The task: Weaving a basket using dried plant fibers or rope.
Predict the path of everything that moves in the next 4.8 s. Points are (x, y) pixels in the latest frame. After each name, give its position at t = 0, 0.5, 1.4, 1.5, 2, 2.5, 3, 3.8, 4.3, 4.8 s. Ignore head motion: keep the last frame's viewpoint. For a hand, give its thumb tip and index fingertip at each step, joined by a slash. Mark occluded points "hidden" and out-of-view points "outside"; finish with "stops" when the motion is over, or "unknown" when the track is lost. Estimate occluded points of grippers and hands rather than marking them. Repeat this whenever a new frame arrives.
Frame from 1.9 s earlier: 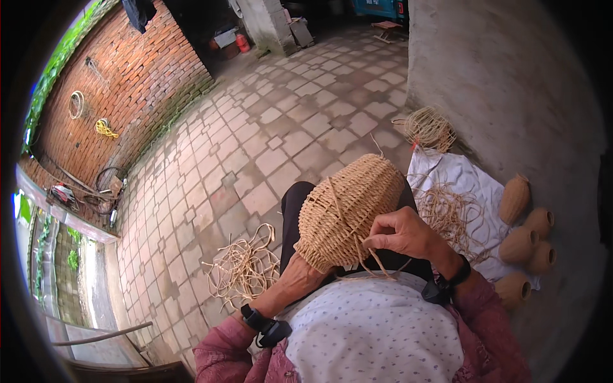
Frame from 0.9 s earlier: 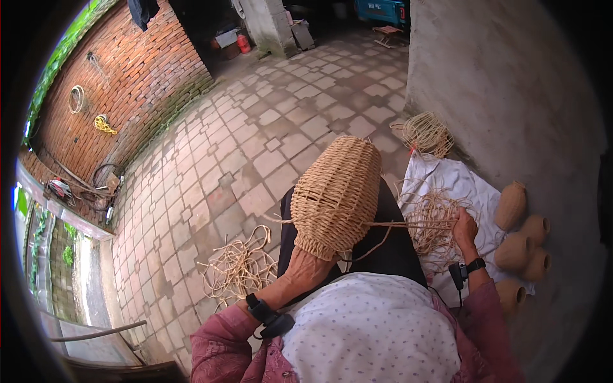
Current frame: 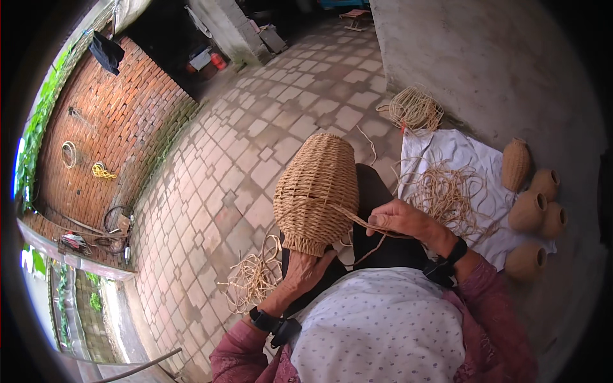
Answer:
vase-shaped woven basket: (316, 193) (317, 193) (333, 201) (333, 201) (325, 205) stops
twisted straw weaving cord: (369, 225) (391, 216) (375, 211) (376, 211) (368, 213) (364, 217) (360, 218) (362, 214) (361, 215) (357, 214)
left hand: (334, 255)/(329, 239) (336, 256)/(332, 232) (327, 292)/(337, 275) (323, 293)/(332, 276) (315, 242)/(302, 220) (311, 246)/(302, 228) (309, 247)/(302, 231) (317, 246)/(300, 234) (313, 242)/(308, 227) (320, 237)/(325, 220)
right hand: (370, 221)/(368, 232) (483, 212)/(487, 206) (383, 218)/(377, 214) (383, 217)/(377, 214) (380, 220)/(372, 215) (374, 216)/(376, 217) (369, 216)/(372, 217) (374, 215)/(378, 217) (372, 214)/(377, 216) (369, 214)/(373, 216)

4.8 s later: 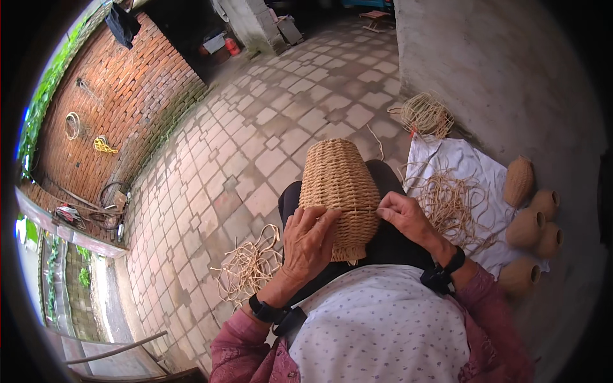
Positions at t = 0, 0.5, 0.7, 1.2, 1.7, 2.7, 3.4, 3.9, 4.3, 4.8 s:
twisted straw weaving cord: (368, 210) (369, 206) (368, 207) (380, 208) (351, 200) (344, 203) (344, 199) (345, 197) (361, 217) (333, 211)
left hand: (330, 229)/(337, 211) (330, 231)/(338, 209) (337, 223)/(346, 209) (358, 237)/(374, 211) (325, 205)/(323, 189) (329, 222)/(336, 210) (334, 207)/(337, 197) (338, 207)/(342, 191) (344, 212)/(346, 186) (330, 221)/(329, 194)
right hand: (378, 211)/(382, 213) (377, 208)/(383, 210) (373, 210)/(379, 212) (384, 210)/(390, 211) (364, 204)/(367, 205) (348, 199)/(353, 196) (352, 200)/(357, 196) (350, 199)/(356, 197) (359, 201)/(363, 197) (347, 212)/(347, 211)

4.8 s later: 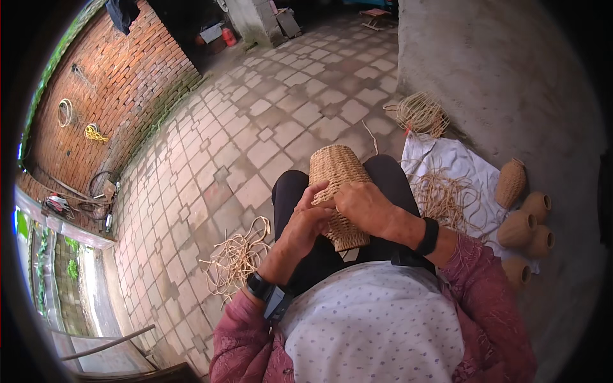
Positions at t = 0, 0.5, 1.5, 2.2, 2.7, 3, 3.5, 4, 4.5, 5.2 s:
twisted straw weaving cord: (330, 204) (363, 224) (372, 234) (357, 196) (374, 199) (382, 196) (357, 206) (323, 212) (336, 255) (310, 244)
left hand: (328, 214)/(327, 186) (313, 210)/(309, 200) (351, 227)/(341, 218) (199, 228)/(196, 226) (308, 209)/(309, 204) (337, 209)/(344, 203) (331, 211)/(331, 196) (301, 189)/(309, 181) (307, 188)/(315, 189) (284, 211)/(283, 210)
right hand: (345, 206)/(345, 204) (366, 192)/(368, 190) (370, 183)/(369, 184) (451, 170)/(452, 168) (500, 205)/(500, 209) (436, 163)/(428, 164) (380, 196)/(377, 194) (364, 232)/(362, 229) (358, 203)/(358, 190) (361, 251)/(357, 247)

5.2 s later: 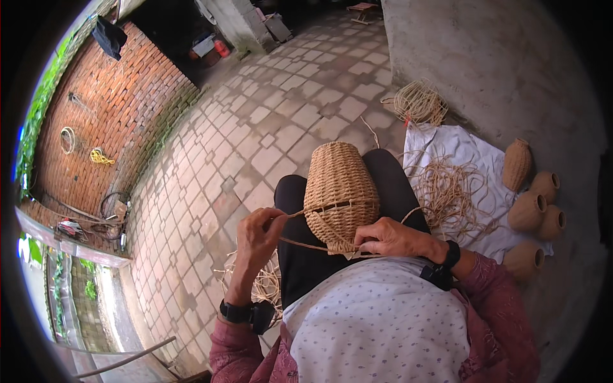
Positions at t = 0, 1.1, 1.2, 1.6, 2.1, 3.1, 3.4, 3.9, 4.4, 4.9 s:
twisted straw weaving cord: (311, 246) (336, 250) (340, 235) (353, 233) (331, 258) (341, 238) (377, 193) (352, 206) (353, 201) (353, 200)
left hand: (283, 217)/(282, 216) (311, 214)/(306, 212) (319, 212)/(315, 210) (333, 210)/(332, 201) (330, 219)/(327, 199) (318, 211)/(314, 200) (312, 209)/(315, 203) (318, 210)/(319, 206) (334, 219)/(338, 208) (343, 219)/(342, 207)
right hand: (363, 249)/(359, 246) (364, 248)/(363, 245) (365, 245)/(364, 242) (348, 210)/(347, 206) (345, 212)/(344, 208) (364, 215)/(374, 212) (493, 161)/(491, 168) (377, 216)/(378, 205) (368, 203)/(367, 200) (359, 198)/(363, 195)

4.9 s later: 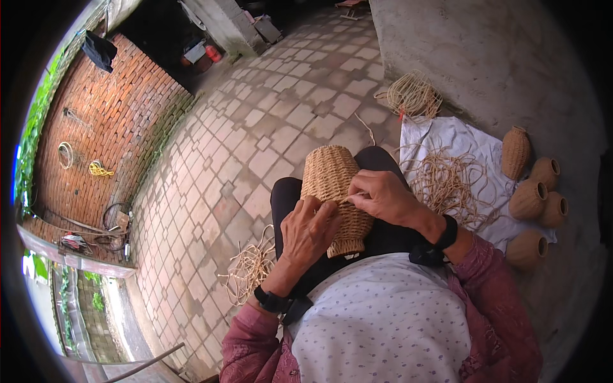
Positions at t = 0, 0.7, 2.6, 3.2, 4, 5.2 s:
twisted straw weaving cord: (347, 199) (337, 198) (364, 237) (368, 236) (320, 208) (381, 175)
left hand: (338, 219)/(336, 207) (326, 210)/(329, 193) (340, 237)/(339, 230) (347, 245)/(349, 235) (192, 224)/(190, 221) (329, 193)/(326, 192)
right hand: (352, 197)/(357, 194) (346, 200)/(346, 193) (355, 200)/(354, 193) (367, 191)/(366, 186) (403, 173)/(401, 167) (375, 209)/(377, 201)

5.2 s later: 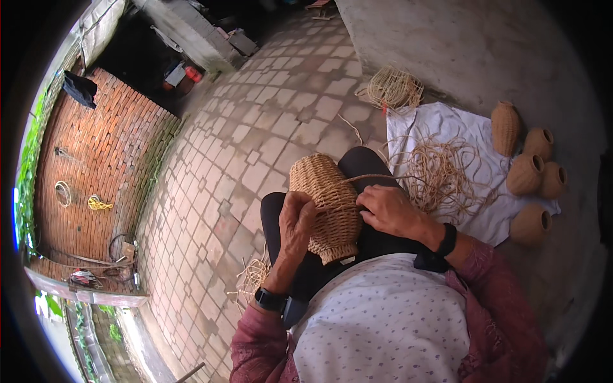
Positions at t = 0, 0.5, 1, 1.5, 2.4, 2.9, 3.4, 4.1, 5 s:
twisted straw weaving cord: (364, 178) (318, 206) (362, 205) (334, 217) (342, 206) (339, 202) (334, 201) (361, 224) (328, 205)
left hand: (313, 204)/(311, 203) (282, 218)/(276, 213) (302, 213)/(295, 209) (295, 217)/(288, 213) (336, 225)/(337, 215) (335, 220)/(335, 211) (325, 217)/(329, 193) (339, 222)/(334, 187) (289, 226)/(277, 208)
right hand: (364, 212)/(364, 204) (343, 203)/(347, 199) (416, 183)/(416, 174) (354, 219)/(355, 214) (354, 203)/(355, 198) (342, 201)/(345, 197) (344, 204)/(345, 200) (352, 198)/(354, 202) (351, 210)/(351, 201)

